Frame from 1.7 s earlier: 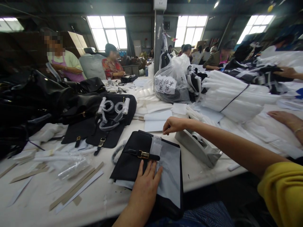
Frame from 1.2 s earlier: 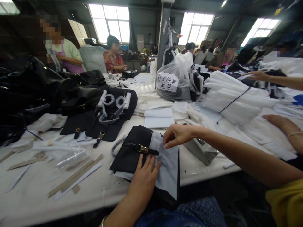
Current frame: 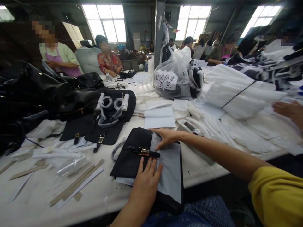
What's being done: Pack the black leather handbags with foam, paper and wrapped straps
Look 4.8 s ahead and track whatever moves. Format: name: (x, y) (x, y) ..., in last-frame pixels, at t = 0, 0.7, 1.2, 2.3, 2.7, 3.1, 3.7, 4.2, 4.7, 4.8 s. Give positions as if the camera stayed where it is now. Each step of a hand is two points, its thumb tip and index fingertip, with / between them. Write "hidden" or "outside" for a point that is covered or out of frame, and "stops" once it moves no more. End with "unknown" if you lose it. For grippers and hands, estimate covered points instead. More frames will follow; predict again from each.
black leather handbag with wrapped straps: (149, 164) (151, 165) (150, 165) (151, 172) (151, 163) (152, 159) (156, 159) (151, 161) (153, 163) (153, 163)
piece of clear tape: (156, 140) (157, 143) (150, 142) hidden hidden hidden hidden hidden hidden hidden
left hand: (158, 175)/(163, 164) (150, 180)/(161, 170) (153, 182)/(158, 171) (129, 178)/(127, 160) (127, 176)/(115, 152) (127, 184)/(124, 165) (132, 179)/(131, 169) (127, 186)/(123, 165) (124, 189)/(120, 170) (123, 188)/(120, 173)
right hand: (158, 147)/(149, 129) (181, 151)/(182, 141) (166, 173)/(164, 167) (171, 171)/(169, 152) (180, 161)/(173, 144) (178, 175)/(168, 159) (178, 177)/(170, 162) (184, 157)/(178, 152) (180, 160)/(178, 161) (180, 160)/(177, 162)

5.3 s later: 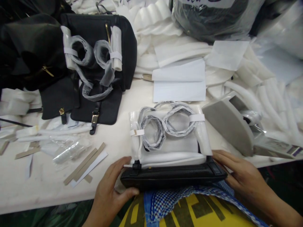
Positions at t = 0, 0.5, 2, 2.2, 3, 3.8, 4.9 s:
black leather handbag with wrapped straps: (170, 154) (171, 156) (171, 165) (182, 172) (289, 220) (201, 165) (170, 167)
left hand: (137, 189)/(128, 162) (146, 190)/(137, 166) (146, 159)/(136, 147) (162, 173)/(171, 156) unknown
right hand: (213, 165)/(202, 155) (206, 185)/(198, 159) (203, 166)/(204, 147) (207, 169)/(203, 150) outside (217, 218)/(212, 187) (195, 170)/(186, 158)

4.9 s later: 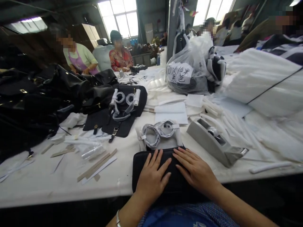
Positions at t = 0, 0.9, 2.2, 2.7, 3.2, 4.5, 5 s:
black leather handbag with wrapped straps: (162, 163) (159, 154) (163, 159) hidden hidden (164, 162) (165, 163)
curved white foam tube: hidden hidden hidden (211, 119) (215, 113) (204, 117) (204, 117)
left hand: (167, 173)/(172, 158) (171, 171)/(169, 158) (162, 167)/(165, 158) unknown
right hand: (180, 164)/(172, 154) (160, 144)/(156, 142) (262, 189)/(223, 172) (221, 127)/(222, 123) (230, 118)/(227, 117) (186, 163)/(182, 151) (186, 162)/(189, 148)

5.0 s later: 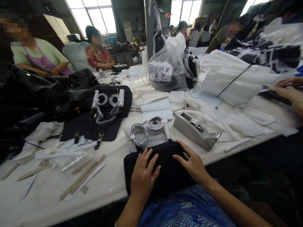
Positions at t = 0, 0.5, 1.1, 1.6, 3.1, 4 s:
black leather handbag with wrapped straps: (155, 159) (156, 158) (155, 154) (155, 154) (148, 144) (156, 160)
left hand: (156, 165)/(158, 155) (155, 163)/(157, 153) (148, 156)/(153, 152) (147, 160)/(153, 152) (119, 193)/(124, 187) (108, 152)/(117, 154)
right hand: (175, 154)/(176, 141) (173, 148)/(174, 139) (170, 148)/(172, 142) (165, 143)/(167, 139) (167, 145)/(164, 135) (155, 139)/(150, 137)

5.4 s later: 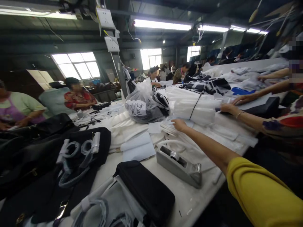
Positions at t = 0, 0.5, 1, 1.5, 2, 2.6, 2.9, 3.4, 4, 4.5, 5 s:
black leather handbag with wrapped straps: (128, 199) (128, 199) outside (123, 226) (123, 226) (126, 219) (128, 219) (125, 221) (124, 226) outside outside

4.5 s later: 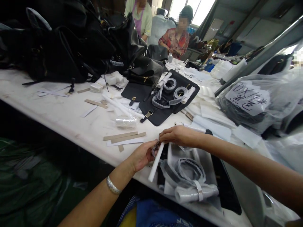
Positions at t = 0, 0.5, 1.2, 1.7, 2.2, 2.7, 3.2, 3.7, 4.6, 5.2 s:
black leather handbag with wrapped straps: (195, 173) (196, 173) (196, 173) (196, 170) (195, 168) (196, 167) (196, 171) (195, 173) (197, 172) (196, 170)
white foam tube: (157, 161) (161, 150) (159, 157) (158, 156) (158, 155) (156, 152) (155, 157) (156, 162) (158, 161) (158, 160)
brown cardboard strip: (129, 137) (129, 137) (129, 137) (129, 137) (129, 137) (129, 137) (129, 137) (127, 138) (155, 129) (150, 113)
left hand: (160, 140)/(162, 144) (163, 147)/(164, 149) (166, 149)/(166, 145) (164, 144)/(167, 144) (168, 143)/(168, 144) (162, 142)/(166, 145) (166, 143)/(164, 147) (166, 142)/(164, 147) (172, 144)/(169, 148) (171, 142)/(168, 147)
right hand: (165, 142)/(161, 144) (173, 137)/(168, 138) (170, 141)/(168, 141) (168, 141)/(165, 137) (167, 141)/(165, 140) (167, 144)/(164, 141) (175, 138)/(161, 133) (141, 137)/(139, 132) (166, 140)/(168, 140) (163, 125)/(159, 123)

